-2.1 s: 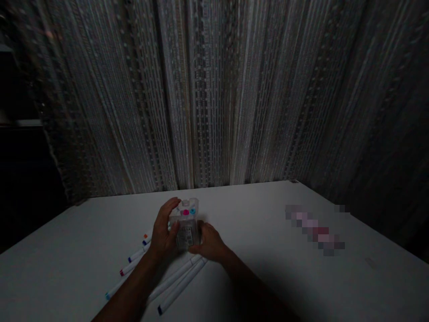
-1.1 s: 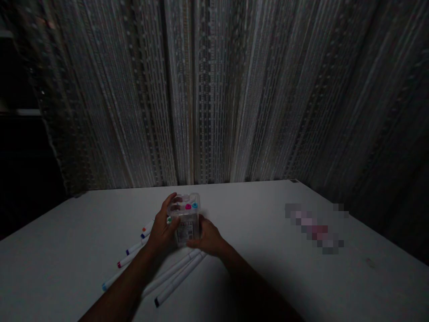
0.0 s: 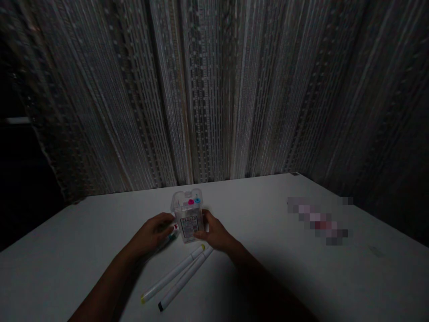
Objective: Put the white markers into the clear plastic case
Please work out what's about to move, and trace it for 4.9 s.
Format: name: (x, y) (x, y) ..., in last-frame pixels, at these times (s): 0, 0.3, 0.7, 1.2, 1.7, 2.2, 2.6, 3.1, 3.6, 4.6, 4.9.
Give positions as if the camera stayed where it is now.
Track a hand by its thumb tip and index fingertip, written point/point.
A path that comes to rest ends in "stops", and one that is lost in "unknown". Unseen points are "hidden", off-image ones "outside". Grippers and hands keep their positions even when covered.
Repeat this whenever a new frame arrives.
white marker with purple cap: hidden hidden (168, 219) (160, 211) (109, 177) (171, 187) (181, 207) (183, 216) (175, 216) stops
left hand: (173, 226)/(177, 220) (172, 235)/(176, 228) (173, 221)/(174, 216) (167, 210)/(166, 200) (109, 164)/(111, 157) (166, 180)/(160, 172) (182, 200)/(179, 199) (180, 208)/(183, 198) (173, 213)/(173, 196) (168, 213)/(174, 211) (173, 230)/(174, 224)
right hand: (194, 235)/(195, 214) (194, 236)/(196, 214) (194, 235)/(196, 214) (194, 235)/(196, 214) (194, 235)/(196, 216) (194, 237)/(197, 217) (204, 239)/(198, 212) (203, 237)/(197, 214) (194, 238)/(196, 217) (186, 235)/(190, 217) (186, 234)/(190, 217)

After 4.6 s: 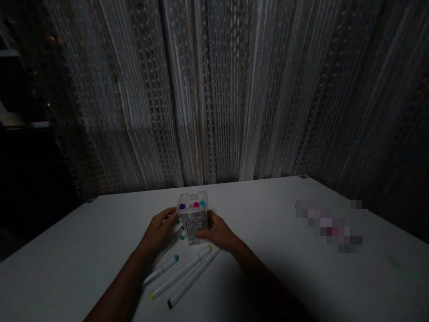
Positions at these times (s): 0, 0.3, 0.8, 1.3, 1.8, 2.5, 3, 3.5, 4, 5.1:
clear plastic marker case: (194, 218) (193, 216) (194, 218) (193, 218) (198, 211) (202, 208) stops
white marker with yellow caps: (182, 272) (182, 272) (182, 272) (182, 272) (182, 272) (190, 235) (176, 226) (183, 225) (205, 303) (165, 224)
white marker with black caps: (194, 276) (194, 276) (194, 276) (194, 276) (194, 276) (194, 276) (194, 276) (194, 276) (219, 276) (165, 239)
left hand: (178, 214)/(183, 212) (182, 231)/(182, 225) (180, 227)/(183, 223) (181, 222)/(183, 216) (183, 223)/(182, 224) (198, 239)/(194, 244) (183, 207)/(182, 206) (188, 217)/(188, 217) outside/(240, 301) (172, 223)/(171, 222)
right hand: (195, 236)/(198, 219) (195, 236)/(199, 219) (194, 236)/(198, 218) (195, 236)/(198, 219) (199, 228)/(205, 214) (204, 224)/(211, 213) (204, 223)/(211, 211) (204, 222)/(214, 206) stops

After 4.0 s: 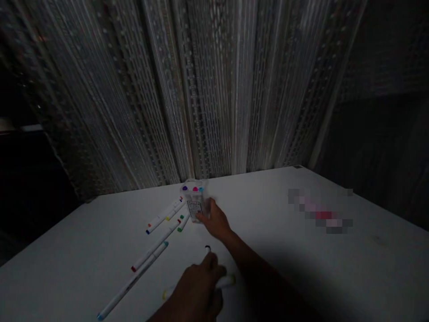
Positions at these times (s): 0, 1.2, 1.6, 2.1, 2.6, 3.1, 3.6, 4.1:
white marker with yellow caps: (200, 287) (161, 217) (160, 221) (149, 231) (156, 246) (165, 241) (155, 243) (154, 235)
white marker with black caps: (210, 261) (160, 231) hidden hidden hidden hidden hidden hidden
left hand: (220, 301)/(230, 282) (166, 216)/(166, 216) (168, 221)/(168, 219) (165, 209)/(164, 205) (176, 219)/(165, 232) (173, 219)/(163, 232) (165, 221)/(161, 225) (158, 220)/(155, 223)

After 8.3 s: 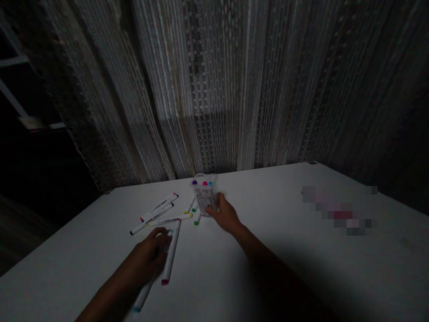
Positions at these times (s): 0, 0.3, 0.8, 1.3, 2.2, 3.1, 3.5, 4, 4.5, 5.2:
white marker with light blue caps: (151, 275) (167, 254) (167, 254) (167, 254) (179, 248) (168, 255) (160, 254) hidden hidden (160, 249)
white marker with red caps: (172, 252) (172, 252) (175, 252) (186, 243) (198, 237) (197, 250) (198, 234) (186, 248) (177, 241) (179, 239)
left hand: (165, 252)/(171, 244) (177, 227)/(178, 225) (188, 223)/(187, 222) (183, 219)/(188, 216) (188, 230)/(188, 223) (188, 241)/(190, 231) (196, 242)/(187, 240) (185, 250)/(182, 246) (181, 233)/(178, 234) (177, 223)/(175, 222)

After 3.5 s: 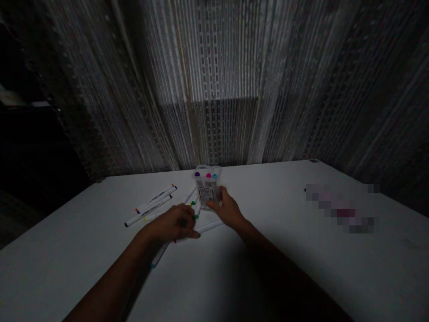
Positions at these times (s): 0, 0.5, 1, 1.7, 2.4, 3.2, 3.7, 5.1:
clear plastic marker case: (208, 188) (208, 188) (207, 188) (208, 188) (208, 187) (209, 188) (212, 186) (221, 180)
white marker with light blue caps: (162, 250) hidden hidden (160, 242) (164, 238) (168, 238) stops
white marker with red caps: (202, 229) (190, 243) (179, 235) (181, 233) (181, 233) (181, 233) (181, 233) hidden
left hand: (199, 236)/(189, 234) (187, 244)/(184, 240) (183, 226)/(179, 227) (177, 216)/(175, 215) (178, 211)/(179, 211) (191, 208)/(191, 207) (193, 217)/(193, 219) (182, 218)/(188, 210)
right hand: (207, 202)/(215, 188) (208, 202)/(216, 189) (208, 202)/(217, 187) (208, 202)/(216, 189) (208, 202)/(216, 189) (209, 202)/(216, 189) (211, 200)/(218, 188) (219, 194)/(229, 185)

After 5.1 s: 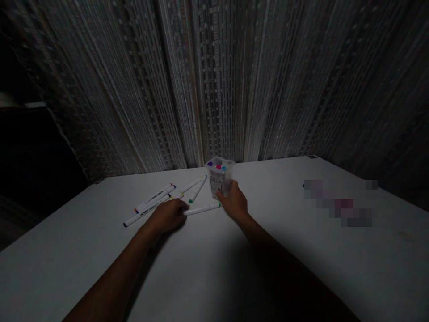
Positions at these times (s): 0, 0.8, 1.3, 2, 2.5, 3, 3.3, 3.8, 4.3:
white marker with red caps: hidden hidden (167, 226) (176, 232) stops
left hand: (182, 216)/(187, 208) (178, 212)/(181, 201) (173, 209)/(175, 200) (179, 201)/(177, 200) (185, 210)/(188, 204) (188, 217)/(191, 213) (186, 216)/(188, 211) stops

